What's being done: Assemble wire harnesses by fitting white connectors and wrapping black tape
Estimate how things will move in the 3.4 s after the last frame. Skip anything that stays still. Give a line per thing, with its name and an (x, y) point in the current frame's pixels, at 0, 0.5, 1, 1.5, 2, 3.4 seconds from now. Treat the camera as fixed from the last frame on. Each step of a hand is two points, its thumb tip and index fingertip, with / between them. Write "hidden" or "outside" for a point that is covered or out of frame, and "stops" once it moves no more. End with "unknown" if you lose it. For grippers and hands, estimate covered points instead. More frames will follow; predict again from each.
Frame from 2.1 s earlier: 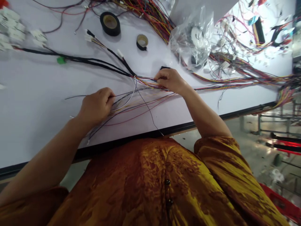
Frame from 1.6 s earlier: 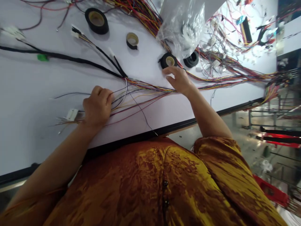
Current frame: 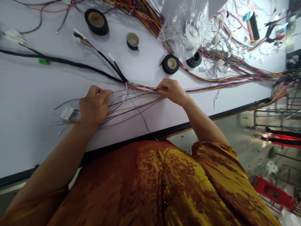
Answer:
multicolored wire harness with black taped branches: (127, 83) (127, 82) (127, 83) (127, 84) (128, 82) (134, 87)
left hand: (108, 96)/(111, 91) (109, 97)/(111, 92) (109, 96)/(111, 92) (107, 95)/(110, 90) (105, 95)/(108, 90) (120, 97)/(117, 79)
right hand: (159, 91)/(158, 92) (161, 88)/(157, 89) (160, 91)/(156, 90) (158, 92)/(155, 93) (160, 86)/(161, 89) (203, 67)/(198, 84)

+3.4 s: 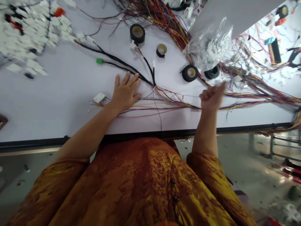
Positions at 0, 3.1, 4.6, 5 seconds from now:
multicolored wire harness with black taped branches: (155, 87) (148, 90) (135, 83) (139, 92)
white multi-pin connector: (99, 98) (96, 93) (81, 83) (73, 79)
left hand: (142, 94)/(143, 79) (100, 103)/(97, 89) (69, 68)/(89, 81) (66, 64)/(77, 70)

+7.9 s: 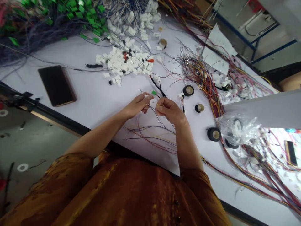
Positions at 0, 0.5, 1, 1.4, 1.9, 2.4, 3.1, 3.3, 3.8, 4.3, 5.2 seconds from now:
white multi-pin connector: (147, 99) (141, 98) (142, 97) (145, 99) (145, 100) (146, 100) (147, 102) (148, 104) (144, 101) (147, 105) (146, 101)
left hand: (153, 97)/(153, 99) (148, 93)/(147, 97) (145, 92)/(146, 97) (146, 93)/(149, 97) (145, 93)/(150, 98) (146, 93)/(150, 98) (149, 97)/(151, 101) (151, 99)/(152, 102) (146, 93)/(149, 99) (150, 97)/(150, 102) (146, 94)/(150, 98)
right hand: (156, 107)/(159, 108) (148, 100)/(153, 101) (147, 102)/(151, 104) (148, 101)/(150, 105) (151, 103)/(152, 106) (150, 105)/(152, 110) (149, 107)/(150, 110) (149, 106)/(151, 110) (159, 98)/(161, 100) (150, 109)/(153, 106) (152, 101)/(153, 107)

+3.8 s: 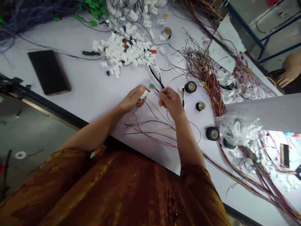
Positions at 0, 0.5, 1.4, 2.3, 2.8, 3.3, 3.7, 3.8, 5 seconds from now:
multicolored wire harness with black taped branches: (182, 119) (179, 122) (180, 125) (180, 124) (178, 124) (178, 124) (178, 125) stops
left hand: (145, 86)/(149, 93) (149, 91)/(149, 97) (145, 87)/(150, 92) (147, 86)/(150, 93) (148, 90)/(151, 95) (149, 92)/(152, 97) (145, 87)/(149, 93) stops
right hand: (159, 93)/(161, 95) (149, 104)/(153, 101) (152, 95)/(153, 102) (150, 103)/(154, 105) (151, 101)/(153, 104) (149, 101)/(150, 105) (159, 99)/(159, 104) (167, 101)/(164, 106) (155, 137)/(153, 138)

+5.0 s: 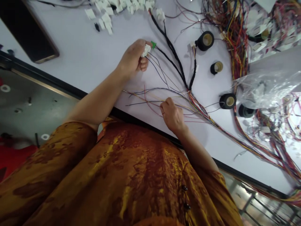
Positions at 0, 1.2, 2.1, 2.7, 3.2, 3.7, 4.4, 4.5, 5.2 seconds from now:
multicolored wire harness with black taped branches: (189, 92) (188, 83) (200, 79) (197, 83) (192, 87) (192, 87) (191, 87) (191, 88) (212, 84)
white multi-pin connector: (146, 51) (147, 52) (148, 47) (150, 44) (147, 52) (148, 53) (151, 58) stops
left hand: (144, 41)/(150, 48) (150, 40)/(153, 47) (151, 42)/(156, 43) (152, 31)/(155, 39) (148, 43)/(151, 47) (152, 45)/(151, 51) (155, 56)/(153, 58) stops
right hand: (163, 107)/(161, 109) (148, 50)/(154, 60) (161, 32)/(165, 41) (164, 48)/(166, 55) (156, 58)/(158, 64) (155, 61)/(157, 67) (154, 62)/(155, 70) (154, 63)/(156, 70) unknown

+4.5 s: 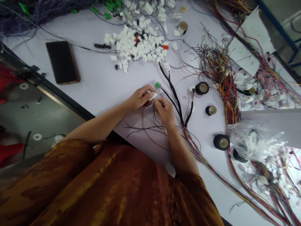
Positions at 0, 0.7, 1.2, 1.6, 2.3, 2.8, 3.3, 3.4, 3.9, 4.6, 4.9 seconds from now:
multicolored wire harness with black taped branches: (185, 128) (199, 137) (189, 130) (186, 126) (186, 126) (186, 126) (186, 125) (185, 125) (185, 125) (186, 128) (188, 135)
left hand: (157, 95)/(155, 95) (157, 96)/(156, 97) (153, 88)/(152, 90) (152, 86)/(153, 89) (154, 88)/(154, 91) (154, 88)/(153, 91) (156, 90)/(154, 93) (156, 90)/(154, 93) (157, 93)/(155, 95) (154, 86)/(152, 90) (155, 88)/(150, 89)

